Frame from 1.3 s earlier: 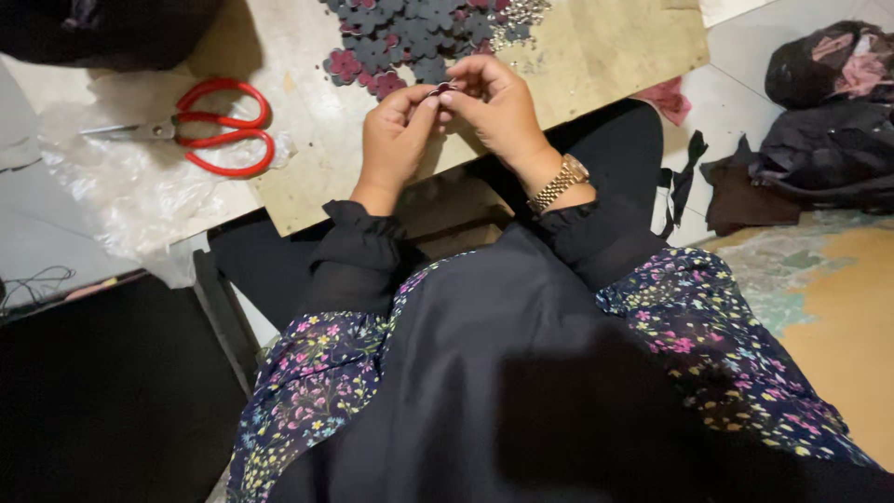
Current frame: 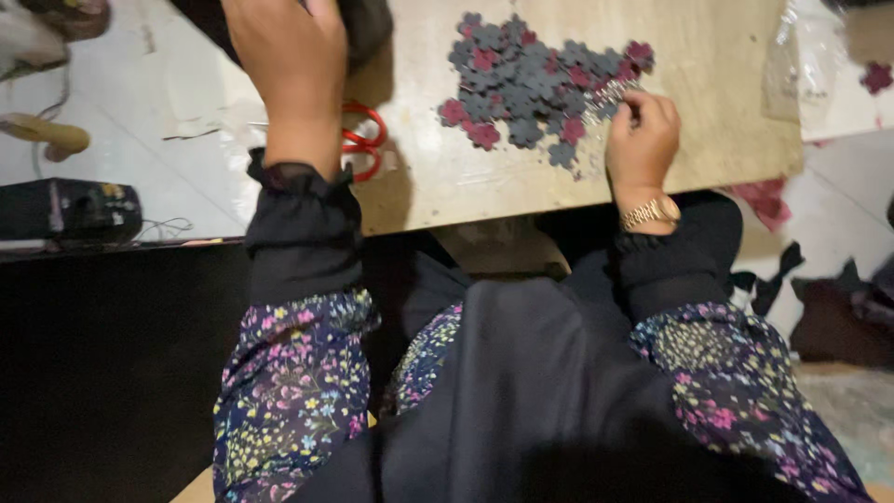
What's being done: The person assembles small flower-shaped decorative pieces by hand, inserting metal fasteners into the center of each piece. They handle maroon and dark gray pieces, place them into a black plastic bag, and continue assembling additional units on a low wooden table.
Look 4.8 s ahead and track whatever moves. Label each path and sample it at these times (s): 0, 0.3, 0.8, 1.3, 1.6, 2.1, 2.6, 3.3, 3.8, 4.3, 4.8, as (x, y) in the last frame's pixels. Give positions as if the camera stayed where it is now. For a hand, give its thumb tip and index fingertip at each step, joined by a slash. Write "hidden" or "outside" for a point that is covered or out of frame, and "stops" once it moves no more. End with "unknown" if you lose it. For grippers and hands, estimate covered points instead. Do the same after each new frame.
maroon and gray flower piece: (453, 110) (450, 111) (430, 132) (505, 145) (504, 148) (508, 147) (509, 155) (507, 155) (511, 162) (501, 172) (486, 152)
left hand: outside (454, 117)/(434, 92) (450, 127)/(438, 113) (497, 153)/(507, 149) (505, 158)/(506, 147) (502, 157)/(500, 146) (501, 161)/(510, 155) (501, 165)/(507, 157) (502, 174)/(505, 165) (494, 173)/(498, 165) (481, 156)/(485, 149)
right hand: (626, 108)/(625, 99) (624, 110)/(634, 102) (629, 111)/(636, 112) (521, 156)/(526, 144) (516, 156)/(513, 148) (523, 155)/(526, 138) (520, 156)/(527, 141) (518, 161)/(530, 139) (517, 167)/(526, 146) (617, 126)/(620, 115) (622, 126)/(625, 126)

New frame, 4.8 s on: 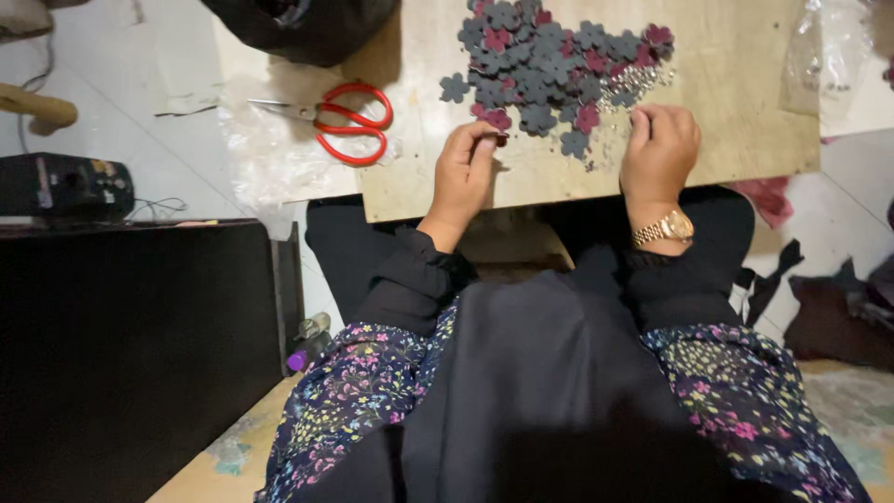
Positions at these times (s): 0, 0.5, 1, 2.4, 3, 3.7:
maroon and gray flower piece: (454, 88) (454, 88) (440, 93) (522, 135) (519, 135) (527, 142)
left hand: (490, 141)/(494, 133) outside (441, 112)/(440, 91) (512, 141)/(515, 133) (512, 145)/(522, 144) (517, 152)/(528, 145)
right hand: (636, 114)/(640, 114) (630, 113)/(634, 110) (645, 108)/(645, 106) (548, 140)/(544, 135) (530, 152)/(528, 141) (533, 150)/(541, 136)

